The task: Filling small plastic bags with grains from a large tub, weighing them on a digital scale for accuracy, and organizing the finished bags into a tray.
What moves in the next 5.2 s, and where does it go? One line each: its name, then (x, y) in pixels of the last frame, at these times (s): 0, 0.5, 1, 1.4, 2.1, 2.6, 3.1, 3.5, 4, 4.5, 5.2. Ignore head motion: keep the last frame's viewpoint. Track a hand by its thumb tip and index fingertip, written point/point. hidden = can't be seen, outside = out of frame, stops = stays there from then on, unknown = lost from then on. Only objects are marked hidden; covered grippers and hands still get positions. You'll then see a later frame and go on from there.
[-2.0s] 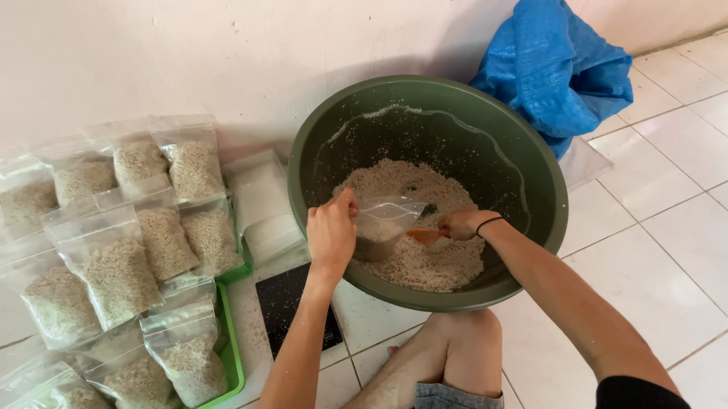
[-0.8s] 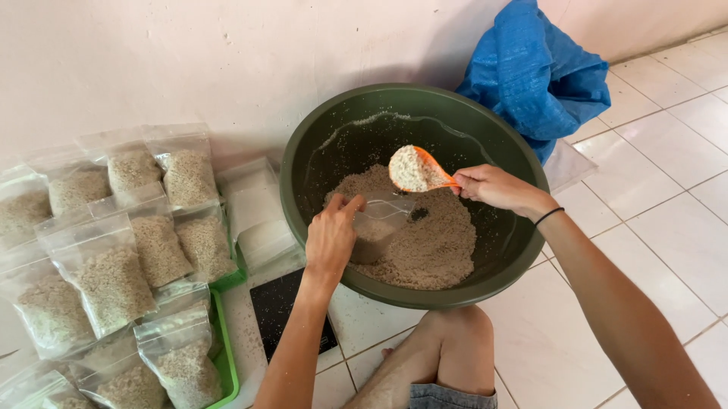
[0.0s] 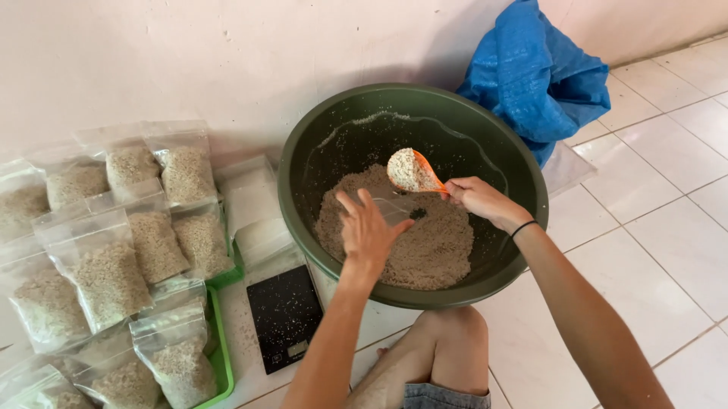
clear zip bag of grains: (390, 215) (376, 222) (370, 231) (381, 222) (379, 217) (381, 215) (383, 215) (382, 214) (383, 215) (383, 213) (375, 229)
orange plastic scoop: (423, 176) (433, 183) (433, 189) (434, 185) (419, 180) (413, 191) (405, 192) (398, 191) (399, 188) (403, 180) (409, 232)
left hand: (414, 221)/(358, 193) (394, 231)/(356, 222) (381, 234)/(373, 229) (401, 239)/(376, 207) (402, 235)/(374, 197) (406, 232)/(366, 196) (407, 233)/(365, 197) (407, 234)/(365, 198) (407, 234)/(367, 198) (404, 235)/(367, 200) (363, 201)/(361, 206)
right hand: (446, 182)/(441, 201) (452, 192)/(450, 209) (451, 197)/(446, 210) (454, 193)/(451, 213) (450, 183)/(447, 203) (445, 189)/(445, 209) (436, 190)/(454, 209) (428, 193)/(443, 211) (431, 198)/(439, 211) (438, 195)/(438, 198) (391, 229)/(393, 225)

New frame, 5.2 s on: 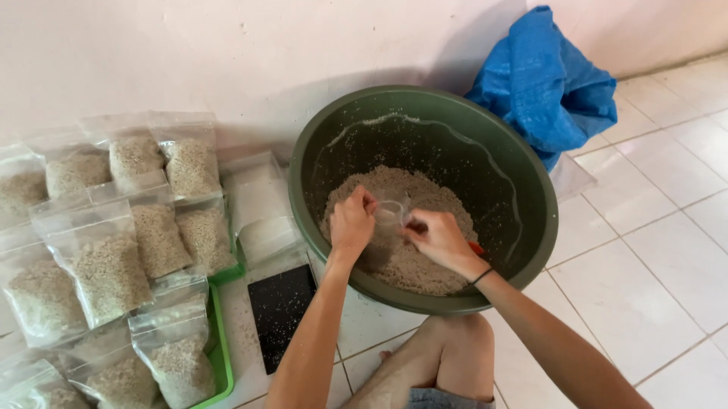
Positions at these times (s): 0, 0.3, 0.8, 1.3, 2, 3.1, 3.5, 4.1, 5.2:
clear zip bag of grains: (384, 232) (390, 213) (381, 231) (385, 212) (268, 230) (269, 297) (277, 293) (270, 274) (280, 292)
left hand: (374, 204)/(371, 208) (371, 200)/(367, 204) (355, 218)/(350, 219) (366, 192)/(365, 195) (226, 211)/(221, 220) (249, 304)/(245, 304) (238, 321)/(246, 302) (270, 310)/(258, 289) (266, 312)/(255, 302)
right hand: (401, 232)/(404, 229) (419, 200)/(418, 200) (421, 219)/(419, 222) (412, 196)/(409, 196) (315, 190)/(312, 187) (295, 285)/(290, 286) (319, 292)/(312, 278) (301, 297)/(301, 267) (297, 302)/(297, 281)

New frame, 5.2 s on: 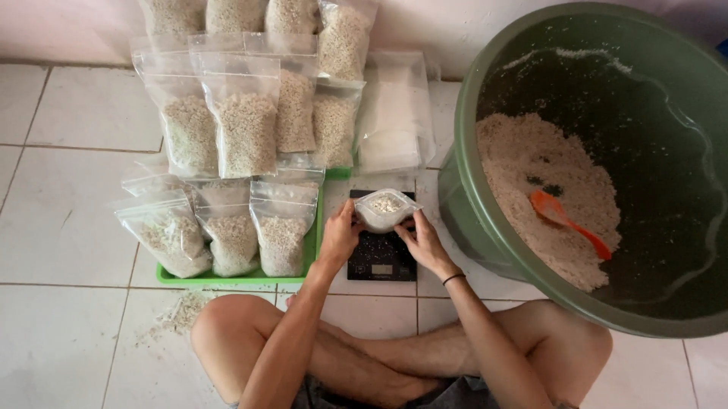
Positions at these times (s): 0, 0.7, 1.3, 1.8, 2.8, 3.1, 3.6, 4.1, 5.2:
clear zip bag of grains: (383, 211) (383, 214) (382, 217) (383, 210) (384, 201) (383, 197) (382, 215) (514, 213) (551, 205)
orange plastic scoop: (564, 220) (564, 220) (564, 220) (564, 220) (564, 220) (564, 220) (564, 220) (564, 220) (525, 206)
left hand: (365, 224)/(358, 211) (370, 240)/(364, 198) (374, 236)/(374, 199) (366, 234)/(366, 194) (358, 234)/(357, 196) (369, 231)/(360, 191) (366, 206)/(364, 208) (490, 172)/(487, 174) (523, 189)/(515, 187)
right hand: (396, 227)/(402, 206) (395, 234)/(402, 204) (392, 231)/(398, 207) (398, 230)/(403, 202) (407, 233)/(408, 201) (402, 225)/(408, 197) (401, 215)/(403, 216) (565, 198)/(568, 198) (579, 230)/(581, 219)

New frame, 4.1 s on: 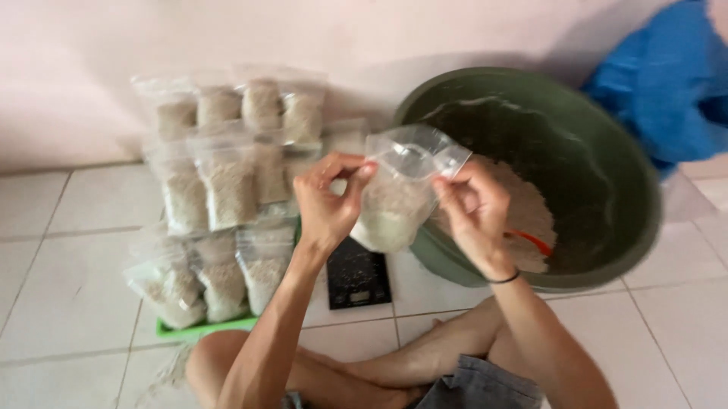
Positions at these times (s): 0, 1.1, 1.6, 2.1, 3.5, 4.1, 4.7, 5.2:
clear zip bag of grains: (400, 191) (467, 203) (467, 204) (460, 198) stops
orange plastic scoop: (530, 241) (488, 226) (509, 228) (498, 238) (517, 167) (502, 167) (499, 176) (499, 173)
left hand: (373, 164)/(371, 166) (444, 195)/(437, 194) (440, 195)/(434, 198) (436, 190)/(430, 192) (438, 184)/(435, 190) (444, 178)/(436, 188) stops
right hand: (434, 178)/(438, 178) (512, 228)/(514, 220) (510, 222)/(537, 222) (534, 235)/(543, 237) (560, 167)/(550, 168) (543, 174)/(533, 167) (536, 176)/(525, 168) (538, 176)/(524, 167)

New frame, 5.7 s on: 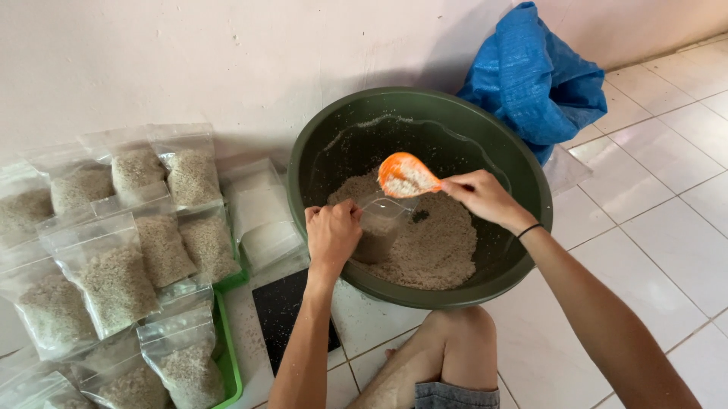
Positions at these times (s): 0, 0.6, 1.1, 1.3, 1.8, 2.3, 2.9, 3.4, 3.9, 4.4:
clear zip bag of grains: (379, 227) (381, 223) (379, 219) (379, 218) (353, 179) (236, 288) (272, 297) (273, 298) (285, 296) (287, 296)
orange plastic scoop: (415, 178) (450, 215) (434, 232) stops
left hand: (358, 212)/(354, 220) (356, 214)/(352, 219) (358, 218)/(352, 220) (352, 211)/(347, 214) (315, 170)/(315, 171) (193, 278)/(193, 282) (248, 302)/(247, 304) (251, 313)/(247, 306) (250, 325)/(254, 307) (249, 330)/(253, 311)
right hand: (446, 186)/(436, 183) (475, 219)/(482, 223) (407, 212)/(403, 209) (410, 201)/(404, 201) (394, 152)/(388, 154) (264, 255)/(265, 259) (295, 278)/(291, 280) (297, 289)/(294, 281) (323, 284)/(317, 276) (324, 289)/(316, 286)

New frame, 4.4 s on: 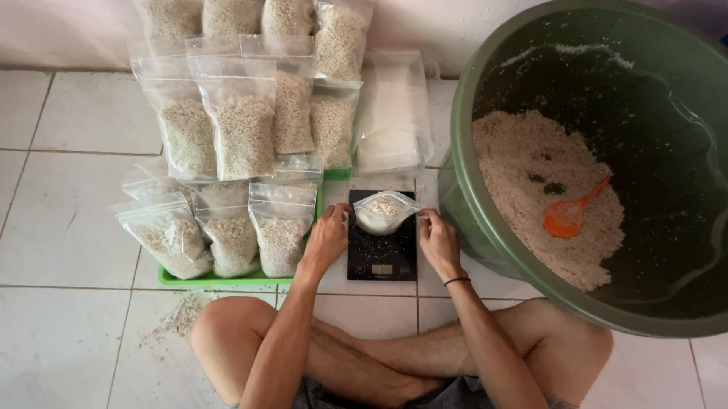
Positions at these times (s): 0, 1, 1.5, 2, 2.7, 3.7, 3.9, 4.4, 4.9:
clear zip bag of grains: (384, 212) (374, 221) (372, 231) (362, 235) stops
left hand: (339, 229)/(348, 213) (376, 211)/(372, 204) (361, 199)/(361, 205) (338, 196)/(340, 195) (350, 205)/(353, 205) (361, 201)/(360, 209) (359, 202)/(360, 210) (352, 196)/(353, 206) (356, 196)/(356, 207)
right hand: (424, 222)/(418, 216) (381, 209)/(384, 203) (375, 203)/(377, 204) (352, 204)/(364, 198) (352, 209)/(363, 202) (355, 206)/(359, 206) (358, 205)/(362, 205) (372, 200)/(378, 196) (382, 201)/(387, 201)

